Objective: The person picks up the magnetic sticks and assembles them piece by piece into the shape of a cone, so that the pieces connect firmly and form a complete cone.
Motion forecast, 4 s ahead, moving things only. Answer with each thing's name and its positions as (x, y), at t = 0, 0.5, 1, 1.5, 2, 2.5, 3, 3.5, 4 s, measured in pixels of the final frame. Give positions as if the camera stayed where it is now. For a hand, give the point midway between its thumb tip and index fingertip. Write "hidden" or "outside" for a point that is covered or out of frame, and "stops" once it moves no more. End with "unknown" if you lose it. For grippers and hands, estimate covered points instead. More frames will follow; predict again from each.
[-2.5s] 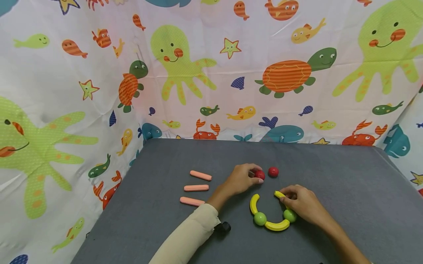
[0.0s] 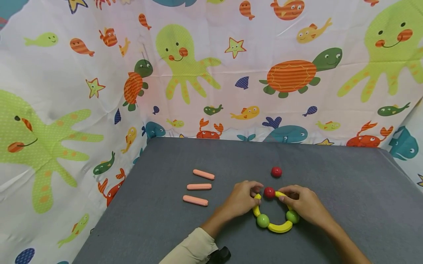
yellow and green magnetic ring: (276, 214) (276, 213) (277, 213) (277, 213) (276, 212) (275, 212) (271, 205) (275, 203) (277, 202)
red magnetic ball: (270, 193) (270, 193) (270, 193) (270, 193) (269, 192) (272, 192) (283, 195) (291, 197) (295, 201)
left hand: (263, 193) (263, 190) (265, 190) (261, 193) (241, 194) (214, 193) (202, 198) (198, 199) (201, 196)
right hand: (278, 194) (278, 194) (278, 194) (277, 193) (270, 190) (271, 191) (278, 193) (286, 195) (291, 198)

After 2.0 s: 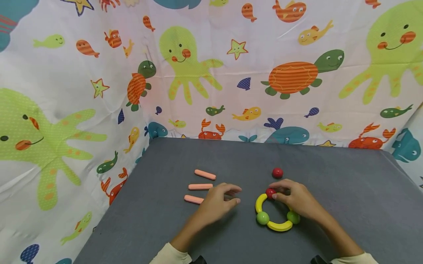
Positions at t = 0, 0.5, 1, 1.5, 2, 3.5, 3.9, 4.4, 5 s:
yellow and green magnetic ring: (277, 213) (276, 213) (272, 206) (276, 203) (279, 202) stops
red magnetic ball: (270, 193) (273, 192) (284, 196) (292, 198) (296, 202) (294, 207) stops
pink magnetic stick: (194, 199) (197, 200) (199, 201) (199, 201) (201, 198) (233, 178) (251, 175) (265, 171) (276, 171)
left hand: (242, 194) (215, 193) (203, 197) (200, 199) (203, 196) (235, 181) (253, 176) (267, 174) (278, 173)
right hand: (271, 191) (272, 191) (280, 193) (287, 196) (292, 199) (290, 206) stops

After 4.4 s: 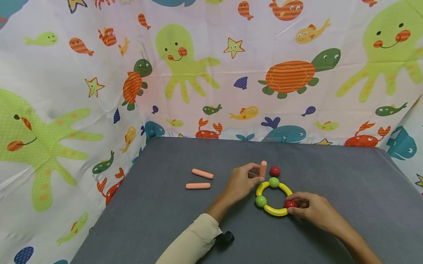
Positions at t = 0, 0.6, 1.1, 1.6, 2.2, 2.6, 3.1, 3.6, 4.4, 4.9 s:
pink magnetic stick: (262, 170) (273, 169) stops
left hand: (265, 173) (275, 172) (277, 173) (269, 174) (245, 176) (224, 175) (204, 178) (198, 181) (198, 186) (204, 183)

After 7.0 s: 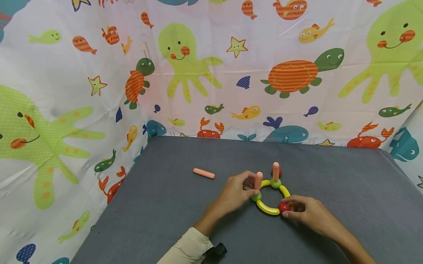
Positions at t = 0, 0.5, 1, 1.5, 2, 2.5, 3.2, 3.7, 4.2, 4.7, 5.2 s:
yellow and green magnetic ring: (271, 197) (271, 198) (271, 198) (271, 198) (271, 198) (270, 200) (267, 200) (265, 200) (263, 196) stops
red magnetic ball: (284, 208) (284, 208) (284, 209) (284, 209) (279, 212) (274, 216) (260, 212) (252, 204) (248, 196) stops
pink magnetic stick: (276, 171) (276, 171) (275, 171) (276, 171) (278, 175) (282, 180) (283, 186) (282, 191) (277, 192) stops
pink magnetic stick: (258, 182) (258, 184) (258, 185) (258, 185) (252, 182) (254, 179) (258, 172) (265, 170) (271, 169) stops
left hand: (260, 185) (261, 187) (259, 191) (259, 192) (257, 190) (258, 190) (258, 181) (264, 180) (268, 178) (268, 178) (252, 174)
right hand: (282, 207) (282, 207) (282, 199) (278, 182) (278, 184) (281, 191) (282, 196) (280, 205) (274, 206) stops

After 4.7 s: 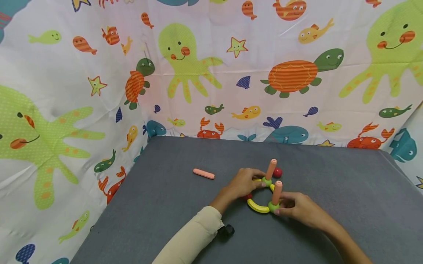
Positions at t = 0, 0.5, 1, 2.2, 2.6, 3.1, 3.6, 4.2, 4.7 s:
pink magnetic stick: (204, 174) (204, 174) (204, 174) (204, 174) (206, 175) (211, 173) (225, 171) (246, 176) (250, 180)
left hand: (268, 178) (252, 174) (233, 171) (207, 169) (206, 171) (211, 173) (227, 175) (250, 181) (253, 184)

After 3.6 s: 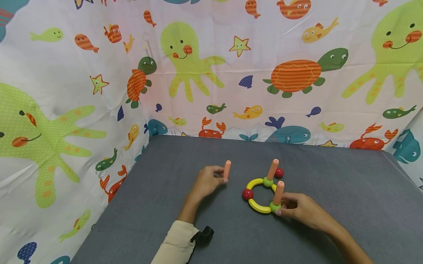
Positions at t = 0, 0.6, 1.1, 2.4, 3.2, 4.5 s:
pink magnetic stick: (227, 171) (249, 177) (252, 181) stops
left hand: (229, 175) (251, 181) (255, 184) stops
right hand: (276, 208) (276, 208) (276, 208) (284, 187) (279, 169) (285, 165)

